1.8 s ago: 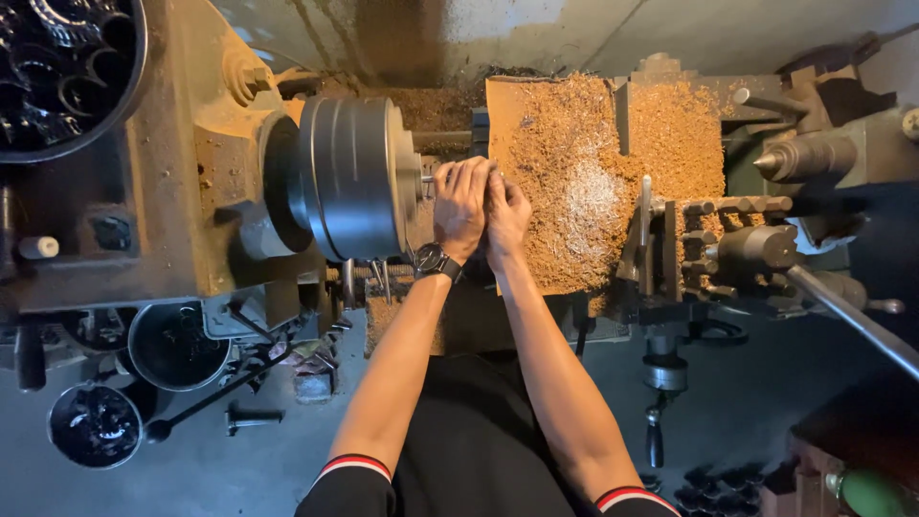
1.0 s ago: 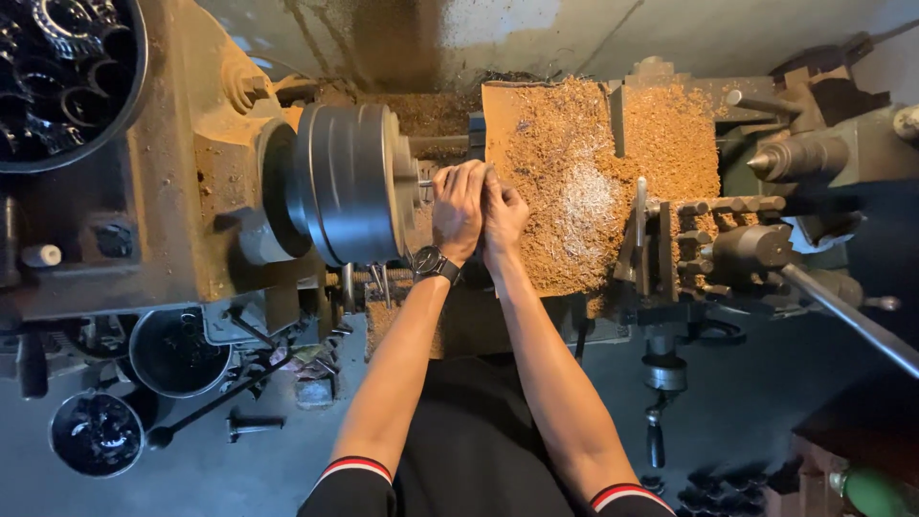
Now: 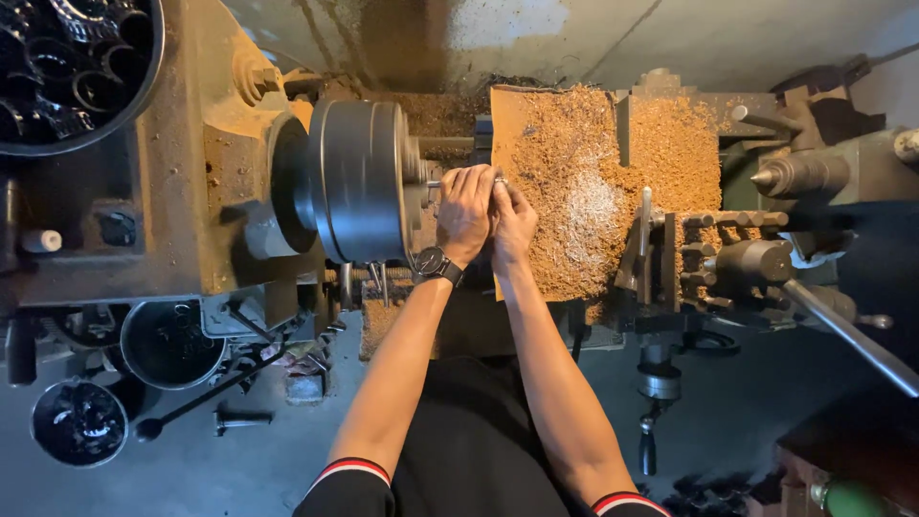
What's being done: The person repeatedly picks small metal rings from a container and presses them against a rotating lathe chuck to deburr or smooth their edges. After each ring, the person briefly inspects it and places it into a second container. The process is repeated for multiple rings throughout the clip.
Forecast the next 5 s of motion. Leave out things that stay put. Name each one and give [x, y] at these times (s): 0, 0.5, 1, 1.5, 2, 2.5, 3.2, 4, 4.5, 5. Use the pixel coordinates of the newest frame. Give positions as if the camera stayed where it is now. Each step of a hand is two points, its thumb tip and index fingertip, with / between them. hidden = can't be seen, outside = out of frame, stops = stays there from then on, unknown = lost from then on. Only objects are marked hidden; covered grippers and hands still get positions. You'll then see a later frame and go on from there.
small shiny metal ring: [498, 178] [500, 174] [500, 171] [504, 178] [502, 177] [498, 177] hidden hidden hidden [568, 255]
left hand: [494, 186]/[494, 164] [494, 185]/[496, 164] [494, 184]/[494, 161] [494, 184]/[496, 161] [492, 186]/[495, 163] [493, 183]/[493, 162] [492, 182]/[494, 162] [493, 182]/[495, 160] [489, 176]/[489, 159] [529, 273]/[529, 255]
right hand: [499, 185]/[490, 180] [502, 178]/[491, 177] [501, 180]/[494, 178] [501, 177]/[486, 183] [501, 175]/[488, 189] [503, 180]/[493, 181] [502, 175]/[492, 181] [500, 178]/[491, 177] [501, 169]/[488, 190] [563, 262]/[578, 244]

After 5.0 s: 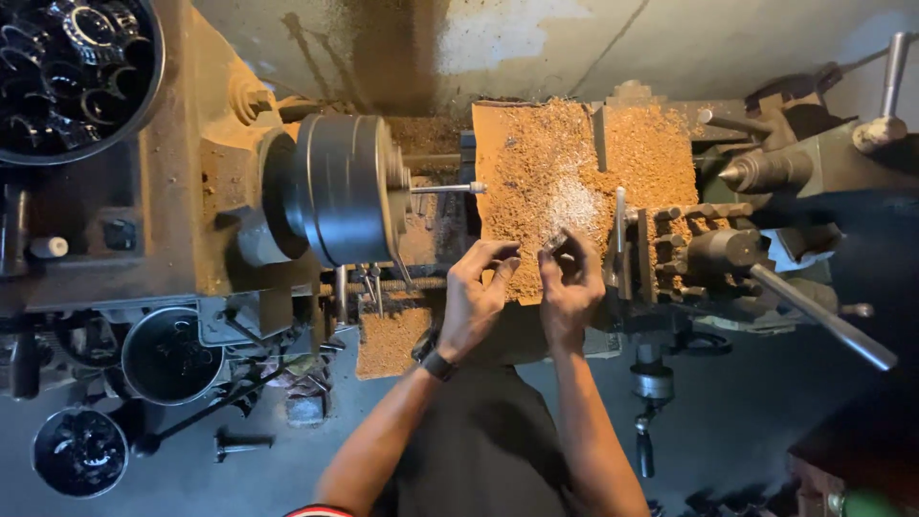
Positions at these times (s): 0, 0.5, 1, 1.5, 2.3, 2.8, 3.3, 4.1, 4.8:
small shiny metal ring: [553, 244] [536, 267] [213, 378] hidden hidden hidden hidden hidden hidden
small shiny metal ring: hidden hidden hidden hidden hidden hidden [374, 232] [480, 184] [488, 175]
left hand: [516, 260]/[515, 243] [522, 278]/[528, 264] [225, 385]/[202, 384] [84, 390]/[50, 393] outside outside [370, 232]/[367, 216] [484, 207]/[466, 164] [480, 178]/[482, 161]
right hand: [548, 251]/[562, 233] [526, 290]/[545, 257] [461, 328]/[446, 332] [453, 313]/[451, 316] [484, 272]/[487, 252] [471, 283]/[469, 266] [475, 278]/[472, 262] [488, 187]/[478, 187] [488, 182]/[479, 191]

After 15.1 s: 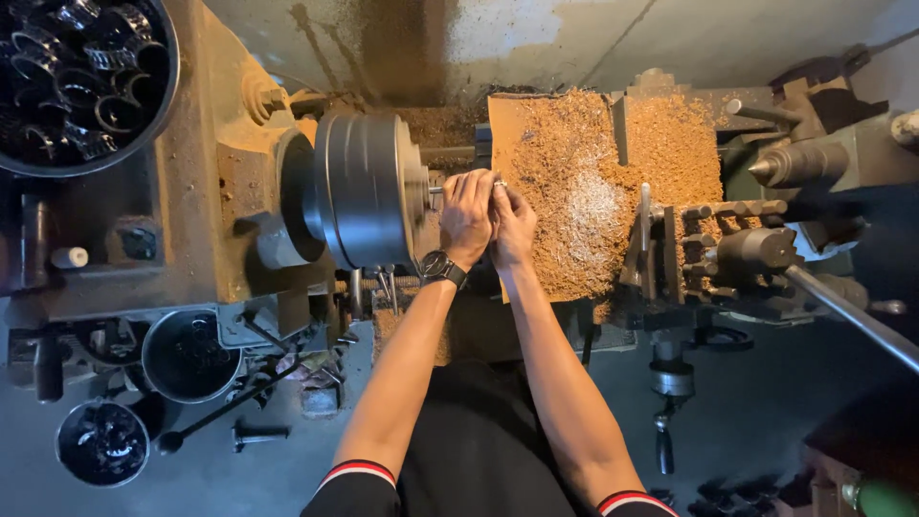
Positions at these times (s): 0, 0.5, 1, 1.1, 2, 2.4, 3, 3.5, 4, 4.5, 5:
small shiny metal ring: [498, 181] [500, 180] [499, 177] [499, 175] [499, 177] [499, 177] [498, 184] [497, 191] [538, 260] [527, 259] [508, 264]
left hand: [495, 188]/[495, 170] [495, 188]/[494, 166] [497, 191]/[497, 167] [492, 187]/[493, 164] [493, 187]/[493, 167] [495, 192]/[493, 168] [491, 184]/[492, 161] [487, 191]/[491, 163] [506, 271]/[519, 267] [502, 268]/[517, 263] [506, 277]/[499, 254]
right hand: [502, 187]/[491, 181] [503, 187]/[493, 182] [504, 183]/[493, 182] [502, 177]/[490, 186] [503, 180]/[490, 186] [504, 180]/[492, 187] [499, 174]/[489, 189] [511, 171]/[499, 180] [529, 272]/[555, 241] [522, 271]/[541, 240] [509, 279]/[509, 254]

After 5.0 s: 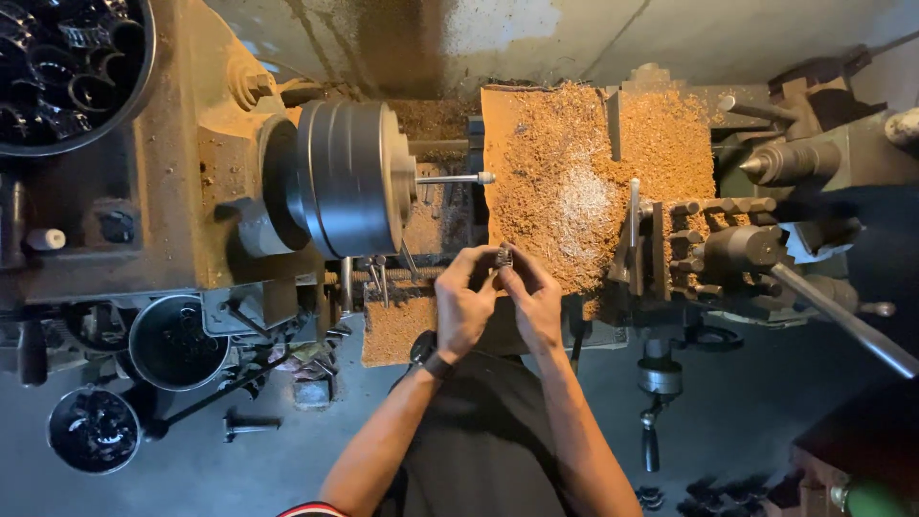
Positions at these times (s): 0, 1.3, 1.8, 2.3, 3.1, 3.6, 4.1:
small shiny metal ring: [503, 258] [494, 172] stops
left hand: [500, 271]/[494, 248] [487, 177]/[487, 159] stops
right hand: [503, 273]/[504, 248] [495, 178]/[486, 183] [501, 180]/[491, 181] [497, 177]/[488, 184] [499, 176]/[488, 178] [498, 173]/[486, 177] [499, 173]/[490, 187]

